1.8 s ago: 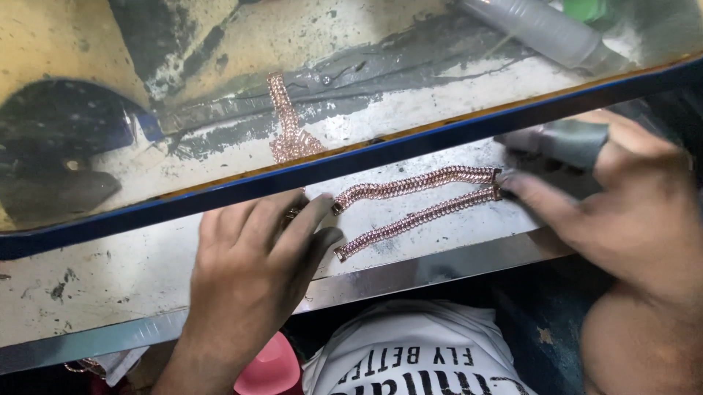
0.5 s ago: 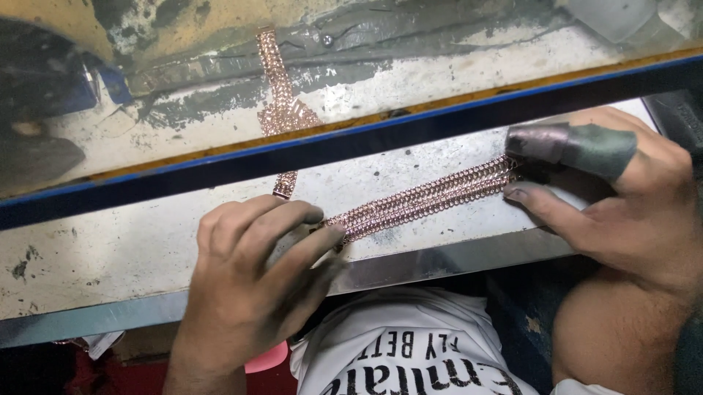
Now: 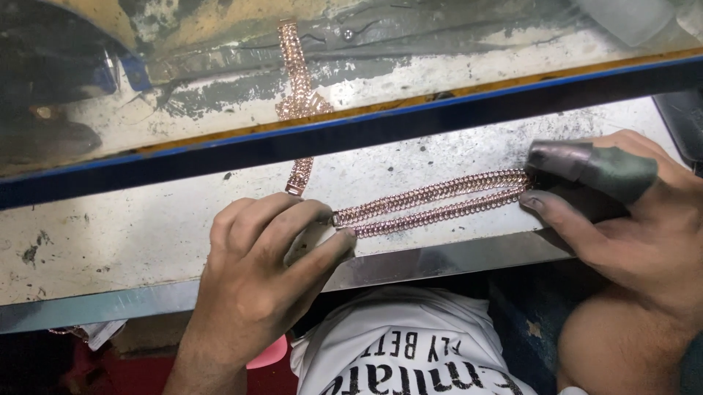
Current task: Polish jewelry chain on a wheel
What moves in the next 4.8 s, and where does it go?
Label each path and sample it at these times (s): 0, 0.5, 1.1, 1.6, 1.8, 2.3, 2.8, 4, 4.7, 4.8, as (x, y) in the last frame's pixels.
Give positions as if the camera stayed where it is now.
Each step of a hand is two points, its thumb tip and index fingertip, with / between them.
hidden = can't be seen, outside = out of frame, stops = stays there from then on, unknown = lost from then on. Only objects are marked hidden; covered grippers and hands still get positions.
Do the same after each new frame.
rose-gold chain bracelet with projecting clasp: (428, 193) (433, 206) (458, 240) stops
rose-gold chain bracelet: (435, 215) (435, 221) (467, 256) stops
rose-gold chain bracelet: (301, 88) (301, 88) (301, 88) (301, 88) (301, 88) (301, 88) (349, 117) outside outside outside
green polishing compound lump: hidden hidden hidden hidden outside outside (465, 156) (474, 192) stops
left hand: (341, 248)/(345, 241) (348, 255)/(347, 234) (319, 188)/(292, 127) (386, 35)/outside outside outside (357, 148)/(370, 125) outside (348, 4)/outside outside
right hand: (528, 196)/(545, 149) (523, 207)/(529, 165) (423, 144)/(429, 99) outside outside outside (497, 161)/(475, 133) outside outside outside

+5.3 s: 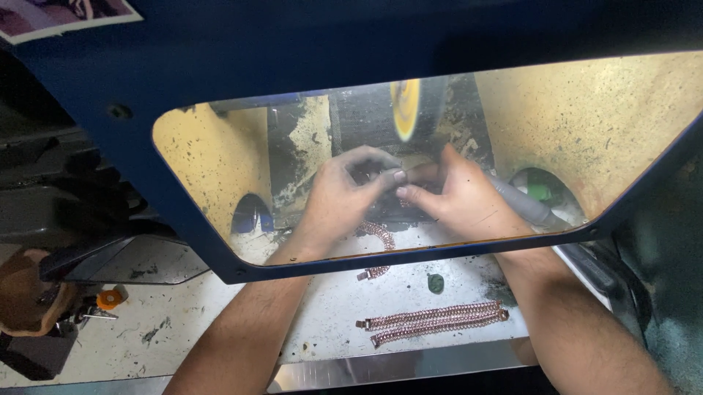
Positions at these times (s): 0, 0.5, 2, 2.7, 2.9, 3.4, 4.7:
rose-gold chain bracelet: (402, 182) (398, 178) (406, 171) (410, 174) (409, 179) (418, 189) (418, 204)
left hand: (400, 170)/(398, 161) (395, 166)/(381, 150) (403, 151)/(396, 137) (409, 152)/(399, 140) (403, 158)/(394, 144) (413, 174)/(402, 158) (409, 197)/(397, 177)
right hand: (390, 187)/(417, 168) (382, 171)/(399, 173) (401, 150)/(404, 172) (407, 145)/(399, 159) (405, 161)/(402, 179) (415, 166)/(411, 169) (413, 193)/(400, 187)

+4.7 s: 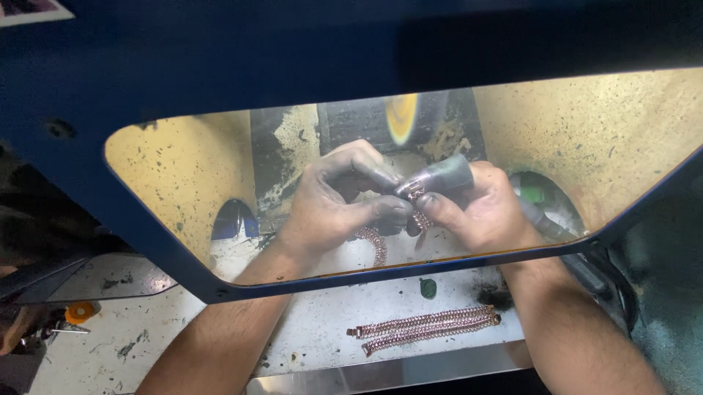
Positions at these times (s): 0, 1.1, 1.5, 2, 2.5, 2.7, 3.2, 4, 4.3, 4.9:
rose-gold chain bracelet: (420, 217) (411, 186) (410, 197) (408, 206) (410, 204) (413, 207) (414, 192) (405, 188) (414, 193) (406, 182)
left hand: (407, 206)/(395, 185) (412, 171)/(401, 156) (399, 183)/(409, 162) (399, 187)/(412, 182) (390, 175)/(404, 169) (405, 187)/(405, 173) (405, 174)/(395, 147) (399, 165)/(393, 150) (403, 174)/(390, 157) (404, 166)/(394, 148)
right hand: (412, 202)/(397, 195) (405, 166)/(393, 176) (404, 184)/(411, 200) (406, 185)/(396, 186) (403, 204)/(392, 202) (399, 195)/(393, 192) (408, 165)/(392, 167) (407, 151)/(394, 165) (404, 161)/(399, 178) (403, 152)/(404, 179)

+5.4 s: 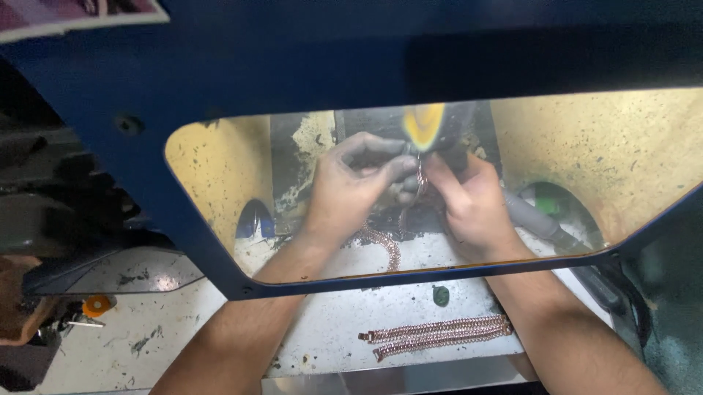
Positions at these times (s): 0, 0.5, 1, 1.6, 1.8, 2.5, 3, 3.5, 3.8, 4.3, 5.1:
rose-gold chain bracelet: (421, 181) (431, 191) (419, 181) (419, 169) (433, 182) (432, 220) (432, 217) (429, 210) (440, 199) (426, 218) (408, 183)
left hand: (414, 165)/(407, 148) (422, 189)/(411, 168) (414, 159)/(399, 145) (418, 147)/(406, 135) (421, 157)/(413, 144) (426, 236)/(410, 209) (422, 230)/(408, 206) (425, 220)/(407, 199) (438, 240)/(428, 199) (427, 212)/(427, 204) (414, 183)/(396, 124)
right hand: (417, 157)/(400, 164) (429, 176)/(417, 176) (423, 157)/(411, 169) (415, 166)/(406, 177) (413, 163)/(401, 177) (426, 222)/(413, 211) (437, 212)/(417, 202) (434, 207)/(416, 196) (439, 193)/(424, 180) (440, 181)/(446, 175) (408, 208)/(432, 181)

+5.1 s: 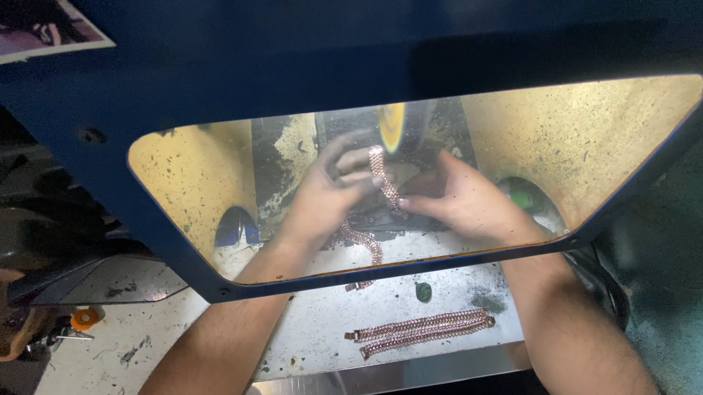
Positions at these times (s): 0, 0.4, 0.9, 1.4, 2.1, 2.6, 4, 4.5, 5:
rose-gold chain bracelet: (383, 182) (378, 187) (393, 189) (387, 190) (401, 175) (404, 173) (409, 170) (403, 165) (401, 169)
left hand: (388, 182)/(370, 128) (351, 153)/(320, 132) (398, 186)/(397, 173) (385, 165)/(387, 161) (397, 165)/(389, 152) (393, 158)/(388, 150) (396, 161)/(389, 151) (389, 153)/(386, 146) (390, 158)/(388, 150)
right hand: (383, 206)/(407, 180) (393, 228)/(414, 207) (362, 199)/(396, 178) (387, 194)/(379, 195) (392, 162)/(384, 165) (405, 171)/(402, 175) (411, 161)/(407, 186) (403, 166)/(398, 167) (406, 156)/(402, 185)

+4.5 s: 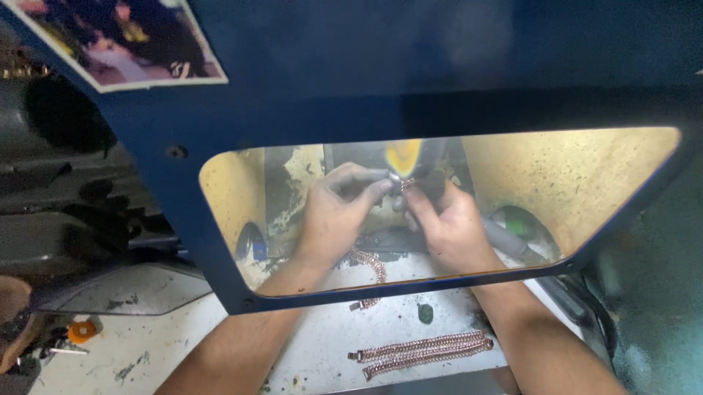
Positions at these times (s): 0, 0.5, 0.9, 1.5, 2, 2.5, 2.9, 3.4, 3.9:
rose-gold chain bracelet: (405, 192) (403, 196) (402, 195) (407, 199) (391, 195) (406, 203) (409, 198) (403, 203) (397, 195)
left hand: (394, 181)/(391, 175) (394, 185)/(392, 178) (393, 185)/(386, 178) (397, 183)/(394, 175) (387, 180)/(370, 160) (402, 189)/(391, 176) (408, 193)/(396, 179) (402, 192)/(393, 179) (389, 182)/(384, 169)
right hand: (404, 194)/(399, 194) (408, 184)/(403, 210) (404, 188)/(401, 213) (404, 208)/(403, 224) (389, 214)/(379, 213) (407, 189)/(392, 200) (412, 188)/(409, 221) (407, 186)/(405, 219) (402, 203)/(405, 229)

